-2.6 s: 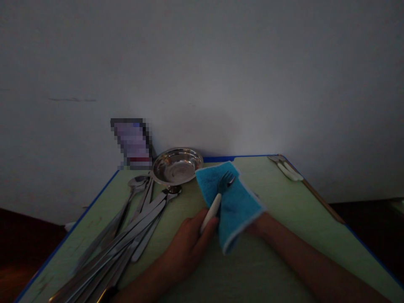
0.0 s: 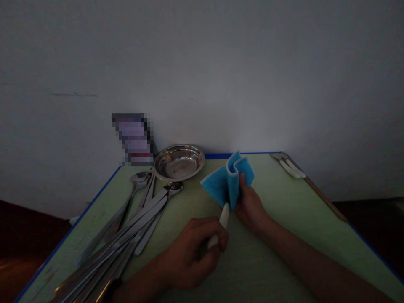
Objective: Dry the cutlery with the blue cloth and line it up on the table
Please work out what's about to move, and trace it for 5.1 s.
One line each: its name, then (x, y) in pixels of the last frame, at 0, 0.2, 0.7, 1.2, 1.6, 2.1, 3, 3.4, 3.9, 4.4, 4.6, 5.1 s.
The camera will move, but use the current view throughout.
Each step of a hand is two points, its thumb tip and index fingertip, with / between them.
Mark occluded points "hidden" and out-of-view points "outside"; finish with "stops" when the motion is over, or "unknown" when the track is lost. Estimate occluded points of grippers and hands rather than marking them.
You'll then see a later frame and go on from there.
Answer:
blue cloth: (229, 180) (230, 181) (227, 177) (230, 177) (226, 175) (229, 169) (240, 116) (233, 125) (234, 134) (232, 123) (241, 129) (240, 130)
white-handled fork: (225, 211) (226, 212) (223, 208) (226, 208) (225, 205) (224, 203) (208, 137) (210, 142) (213, 145) (209, 142) (211, 142) (210, 148)
left hand: (217, 249)/(222, 254) (223, 256)/(225, 253) (219, 246)/(220, 244) (217, 255)/(228, 241) (217, 239)/(231, 227) (221, 225)/(225, 220) (201, 144)/(201, 137) (208, 149)/(208, 141) (211, 152)/(211, 140) (209, 148)/(211, 139) (211, 151)/(213, 140) (211, 155)/(214, 142)
right hand: (240, 175)/(231, 183) (240, 174)/(232, 182) (228, 183)/(225, 183) (239, 174)/(229, 179) (229, 182)/(226, 181) (233, 169)/(228, 177) (237, 119)/(237, 133) (230, 128)/(232, 146) (231, 131)/(234, 150) (232, 122)/(235, 144) (237, 132)/(238, 145) (238, 132)/(237, 143)

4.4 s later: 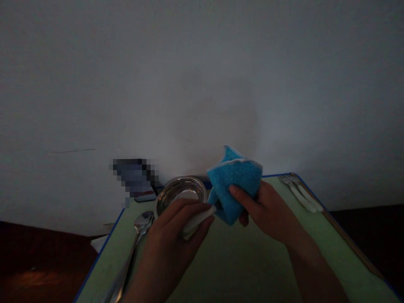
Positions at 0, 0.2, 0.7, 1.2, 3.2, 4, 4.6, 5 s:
blue cloth: (234, 183) (243, 191) (242, 197) (240, 196) (273, 218) (228, 217) (229, 194) (208, 236)
white-handled fork: (208, 213) (210, 218) (210, 226) (206, 225) (196, 227) (205, 237) (203, 230) (201, 225)
left hand: (209, 222)/(210, 209) (211, 228)/(212, 216) (211, 237)/(213, 217) (205, 238)/(212, 220) (203, 215)/(205, 210) (202, 211)/(200, 203) (199, 207)/(196, 208) (190, 207)/(187, 207)
right hand: (233, 188)/(238, 209) (239, 203)/(241, 208) (240, 205)/(240, 211) (234, 213)/(237, 213) (262, 217)/(251, 199) (235, 197)/(228, 186) (240, 180)/(228, 179) (242, 243)/(219, 230)

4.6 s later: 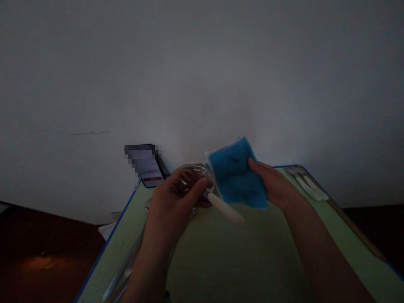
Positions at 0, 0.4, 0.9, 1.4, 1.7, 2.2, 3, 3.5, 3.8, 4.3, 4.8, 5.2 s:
blue cloth: (236, 174) (219, 203) (236, 214) (253, 216) (241, 186) (241, 217) (266, 238) (270, 239) (270, 242) (267, 240) (269, 241) (276, 240)
white-handled fork: (214, 199) (212, 196) (210, 191) (216, 192) (216, 192) (212, 199) (226, 210) (233, 215) (232, 210) (229, 210) (233, 212) (243, 206)
left hand: (211, 179)/(207, 182) (202, 179)/(199, 180) (216, 178)/(207, 185) (215, 185)/(209, 187) (212, 186)/(206, 188) (217, 189)/(213, 191) (214, 204)/(214, 210) (224, 222)/(223, 221) (227, 218)/(228, 223) (231, 216)/(232, 226) (223, 215)/(225, 220) (208, 220)/(211, 194)
right hand: (248, 160)/(235, 162) (251, 208)/(229, 199) (232, 204)/(226, 191) (241, 190)/(233, 189) (248, 191)/(234, 182) (226, 216)/(223, 198) (249, 219)/(244, 218) (247, 220)/(250, 223) (240, 224)/(244, 224) (237, 221)/(245, 226) (243, 222)/(246, 225) (250, 213)/(248, 218)

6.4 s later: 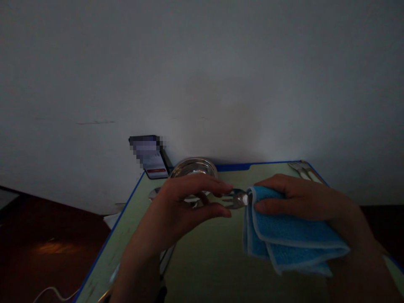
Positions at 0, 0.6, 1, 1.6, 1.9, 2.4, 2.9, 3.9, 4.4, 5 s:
blue cloth: (289, 233) (285, 230) (284, 230) (282, 231) (284, 234) (283, 232) stops
left hand: (229, 214)/(231, 191) (241, 218)/(243, 195) (246, 221)/(250, 196) (247, 215)/(250, 191) (237, 214)/(243, 188) (243, 215)/(249, 190) (242, 216)/(248, 192) (249, 215)/(253, 188) (247, 214)/(254, 189) (243, 215)/(248, 187)

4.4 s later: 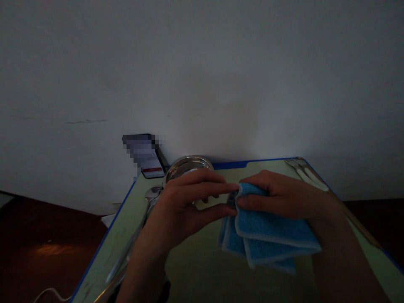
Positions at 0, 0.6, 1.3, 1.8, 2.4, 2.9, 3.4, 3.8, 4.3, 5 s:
blue cloth: (266, 228) (266, 227) (270, 228) (280, 229) (270, 229) (278, 227) (279, 227) (268, 229) (281, 227) (286, 227)
white-handled fork: (234, 200) (233, 200) (238, 197) (235, 197) (237, 194) (234, 195) (234, 195) (234, 197) (223, 189) (199, 182)
left hand: (234, 213)/(240, 189) (230, 214)/(235, 187) (224, 212)/(226, 186) (206, 209)/(208, 185) (226, 212)/(229, 181) (214, 209)/(218, 184) (215, 213)/(217, 185) (218, 213)/(221, 187) (203, 202)/(204, 175) (205, 187)/(219, 181)
right hand: (241, 206)/(239, 210) (241, 204)/(242, 208) (248, 206)/(245, 208) (259, 204)/(252, 206) (246, 207)/(241, 208) (256, 203)/(249, 205) (255, 202)/(247, 203) (244, 206)/(242, 210) (261, 199)/(248, 199) (271, 204)/(262, 206)

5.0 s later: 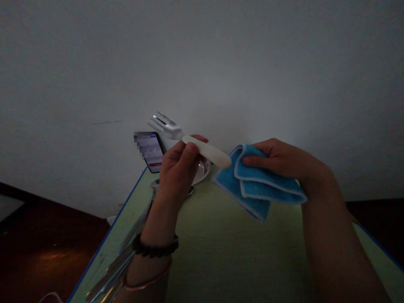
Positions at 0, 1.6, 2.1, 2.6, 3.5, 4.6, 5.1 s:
blue cloth: (258, 181) hidden hidden (232, 205) (236, 206) (236, 211) (236, 210)
white-handled fork: (191, 141) (226, 208) (224, 206) (222, 205) (225, 205) (219, 202) (220, 203)
left hand: (195, 143)/(205, 143) (228, 207)/(233, 214) (227, 207)/(233, 209) (226, 206)/(232, 207) (228, 209)/(234, 209) (224, 205)/(228, 205) (225, 205)/(229, 207)

